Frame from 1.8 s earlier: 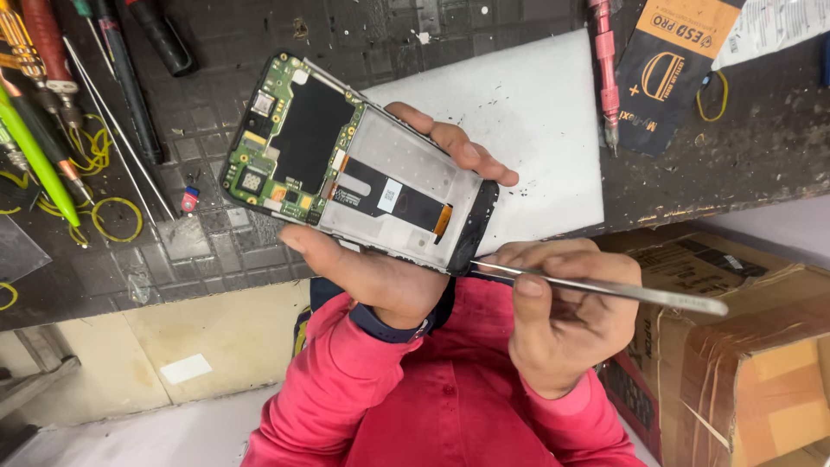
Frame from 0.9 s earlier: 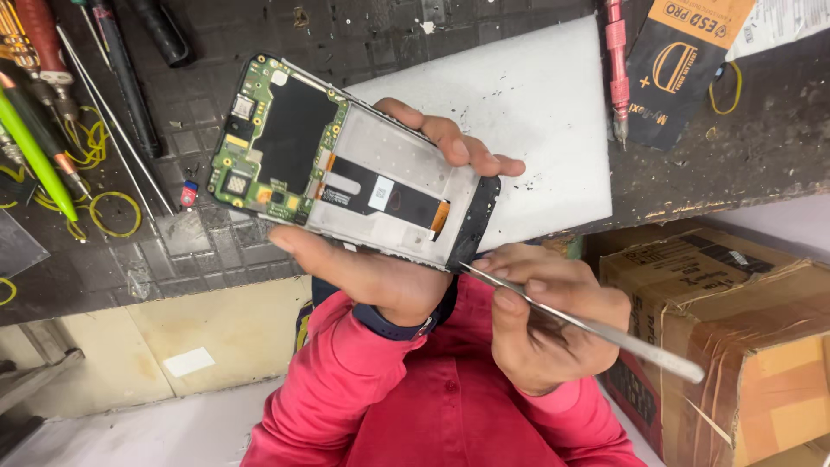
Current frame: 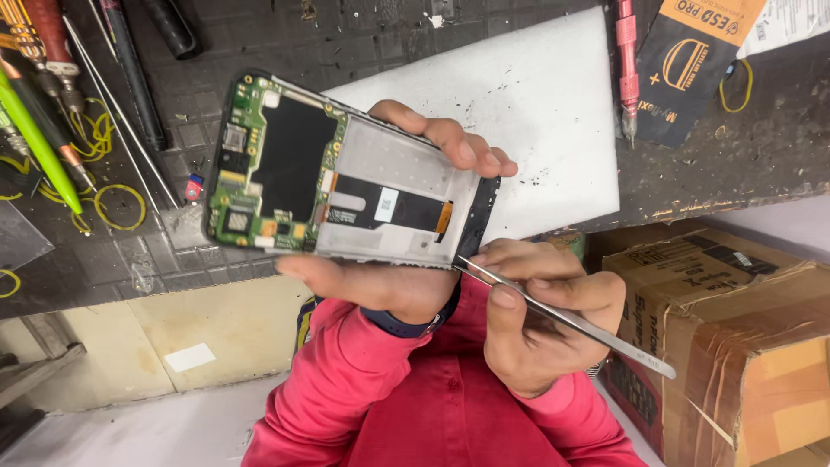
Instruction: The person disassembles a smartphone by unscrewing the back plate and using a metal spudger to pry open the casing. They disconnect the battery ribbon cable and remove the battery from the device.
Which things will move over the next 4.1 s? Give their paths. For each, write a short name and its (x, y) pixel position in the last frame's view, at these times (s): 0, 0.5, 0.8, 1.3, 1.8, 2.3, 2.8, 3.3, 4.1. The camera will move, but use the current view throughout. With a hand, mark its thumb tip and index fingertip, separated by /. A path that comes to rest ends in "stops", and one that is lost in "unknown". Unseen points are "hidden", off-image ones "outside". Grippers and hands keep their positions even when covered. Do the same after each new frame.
opened smartphone: (353, 182) (354, 211) (346, 222) (349, 181) (357, 179) (388, 204) (400, 200) (396, 159) (414, 177)
metal tweezers: (565, 317) (561, 322) (499, 350) (646, 268) (657, 242) (630, 212) (647, 230) (661, 298) (613, 288)
black plastic speaker cover: (477, 221) (471, 223) (467, 225) (472, 227) (474, 234) (475, 290) (480, 290) (484, 245) (490, 256)
left hand: (273, 278)/(418, 151) (298, 337)/(419, 174) (305, 350)/(401, 176) (254, 240)/(394, 148) (253, 222)/(397, 156) (279, 193)/(421, 174) (284, 182)/(436, 171) (287, 167)/(443, 141) (312, 174)/(455, 152)
right hand: (500, 281)/(551, 284) (493, 283)/(542, 287) (460, 307)/(495, 321) (595, 246)/(616, 233) (594, 242)/(603, 223) (574, 203)/(585, 197) (597, 221)/(603, 208) (578, 265)/(615, 251) (565, 276)/(598, 267)

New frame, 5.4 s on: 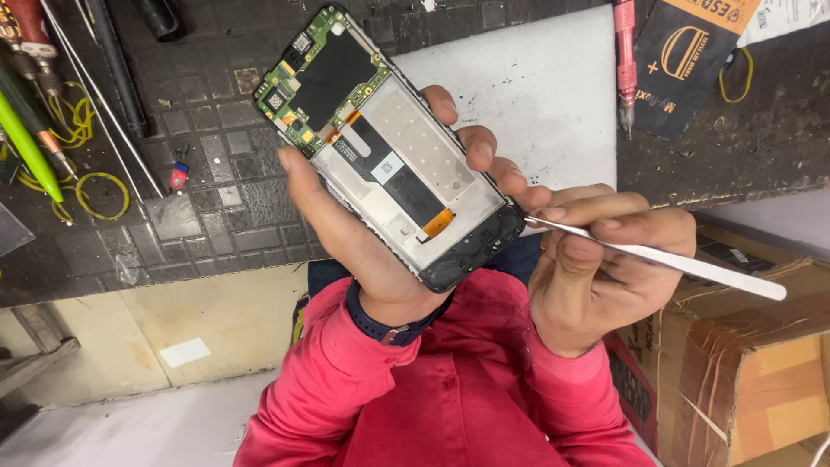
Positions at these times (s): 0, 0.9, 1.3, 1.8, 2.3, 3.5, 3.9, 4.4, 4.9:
opened smartphone: (388, 148) (387, 145) (372, 147) (472, 273) (524, 278) (367, 144) (354, 136) (364, 130) (361, 131)
metal tweezers: (655, 256) (608, 209) (618, 198) (664, 240) (697, 238) (656, 132) (556, 57) stops
black plastic speaker cover: (475, 246) (472, 243) (474, 239) hidden hidden (459, 224) (462, 213) stops
left hand: (272, 149)/(442, 140) (272, 151)/(441, 126) (260, 177)/(437, 132) (436, 335)/(526, 148) (430, 380)/(526, 168) (286, 236)/(436, 99) (263, 226)/(408, 86) (278, 227)/(428, 99) (275, 227)/(438, 95)
right hand: (578, 243)/(613, 227) (569, 217)/(572, 211) (598, 205)/(593, 200) (586, 236)/(597, 232) (555, 219)/(566, 211) (593, 147)/(588, 149) (595, 134)/(614, 94) (525, 172)/(516, 170) (512, 177)/(515, 171)

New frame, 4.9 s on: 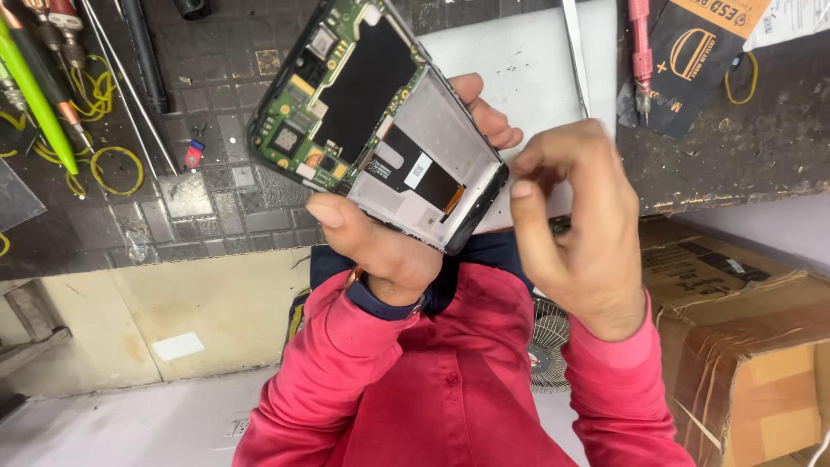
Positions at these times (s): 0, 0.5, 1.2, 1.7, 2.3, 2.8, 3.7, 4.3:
opened smartphone: (384, 123) (400, 119) (416, 118) (396, 120) (393, 121) (393, 112) (430, 114) (453, 118)
black plastic speaker cover: (479, 209) (475, 225) (475, 232) (487, 247) (497, 262) (623, 154) (534, 65) outside
left hand: (301, 210)/(456, 95) (304, 174)/(472, 101) (330, 174)/(465, 94) (293, 167)/(465, 97) (282, 154)/(465, 93) (280, 149)/(462, 99) (359, 151)/(456, 89) (395, 158)/(476, 121)
right hand: (524, 177)/(528, 170) (498, 211)/(500, 181) (498, 231)/(506, 190) (516, 254)/(527, 218) (514, 271)/(550, 257) (624, 160)/(676, 175) (473, 120)/(486, 106) (485, 120)/(506, 112)

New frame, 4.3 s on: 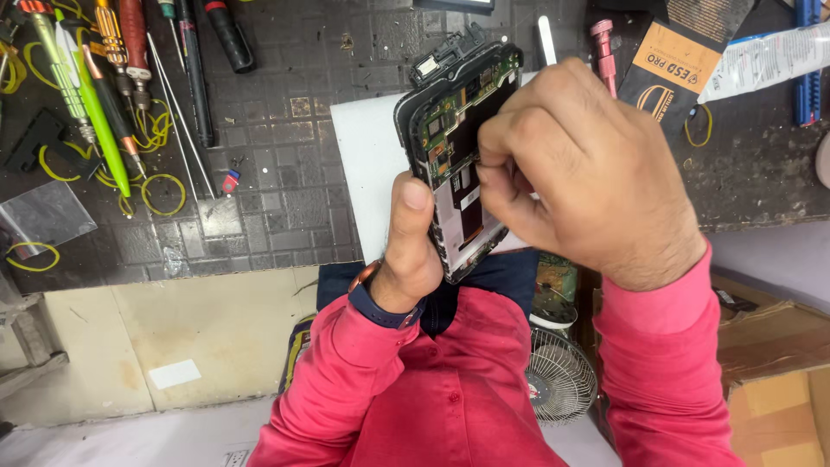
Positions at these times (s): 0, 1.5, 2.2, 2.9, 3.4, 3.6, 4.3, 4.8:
opened smartphone: (456, 156) (469, 144) (470, 148) (471, 148) (483, 150) (480, 149) (473, 146) (473, 144)
left hand: (410, 186)/(475, 159) (424, 173)/(466, 179) (408, 156)/(478, 150) (428, 175)/(465, 164) (445, 194)/(448, 162) (421, 170)/(471, 161) (413, 152)/(478, 135) (413, 153)/(482, 139)
right hand: (484, 154)/(500, 146) (492, 152)/(482, 144) (495, 190)/(480, 190) (496, 145)/(510, 136) (515, 147)/(505, 131) (504, 143)/(496, 135) (502, 169)/(501, 166) (497, 181)/(516, 170)

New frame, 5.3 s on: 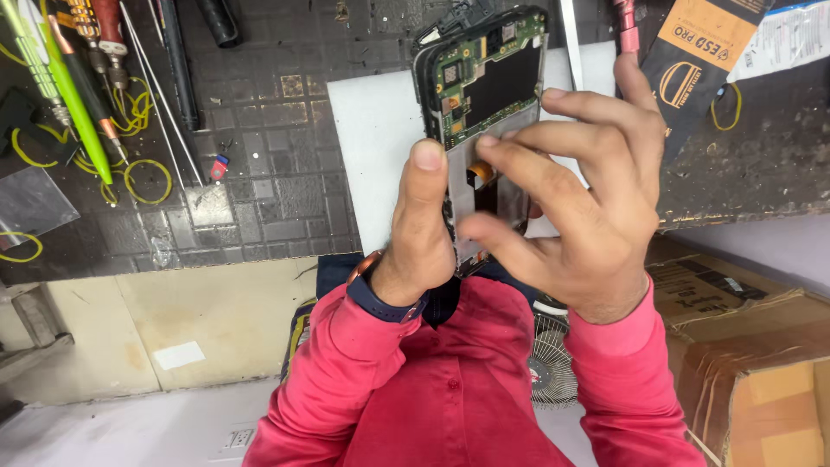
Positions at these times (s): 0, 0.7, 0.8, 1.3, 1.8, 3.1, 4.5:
left hand: (418, 151)/(495, 141) (439, 175)/(468, 154) (429, 152)/(484, 170) (459, 185)/(452, 144) (454, 183)/(446, 142) (433, 158)/(474, 162) (434, 133)/(494, 167)
right hand: (463, 199)/(489, 144) (488, 162)/(489, 154) (487, 156)/(485, 154) (486, 162)/(493, 165) (494, 161)/(497, 170) (510, 164)/(500, 160) (498, 177)/(493, 174)

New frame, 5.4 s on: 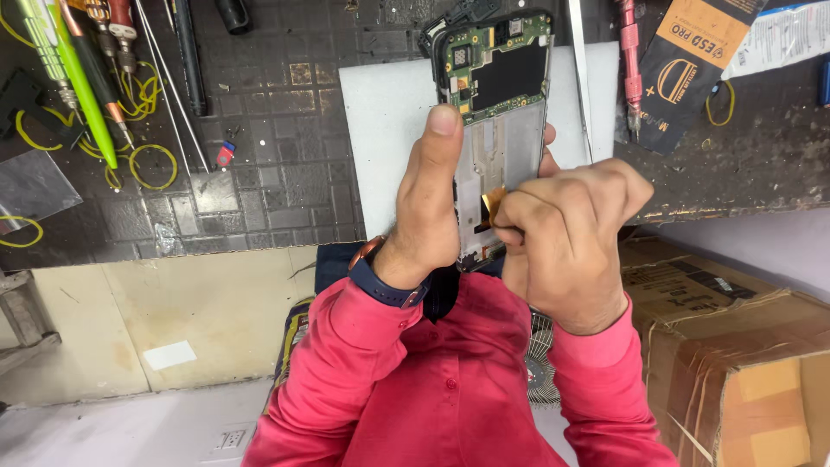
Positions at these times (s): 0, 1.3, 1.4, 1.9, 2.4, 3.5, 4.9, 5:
opened smartphone: (495, 130) (497, 127) (497, 126) (487, 121) (464, 106) (472, 112) (451, 108) (454, 110)
left hand: (426, 110)/(529, 129) (425, 102)/(540, 122) (424, 100)/(539, 127) (415, 100)/(538, 121) (373, 88)/(524, 101) (390, 95)/(523, 106) (343, 105)/(503, 92) (332, 106)/(502, 94)
right hand: (510, 210)/(510, 209) (521, 248)/(520, 248) (522, 250)/(523, 249) (530, 256)/(527, 254) (534, 257)/(560, 234) (532, 214)/(524, 197) (517, 219)/(558, 190) (517, 218)/(561, 186)

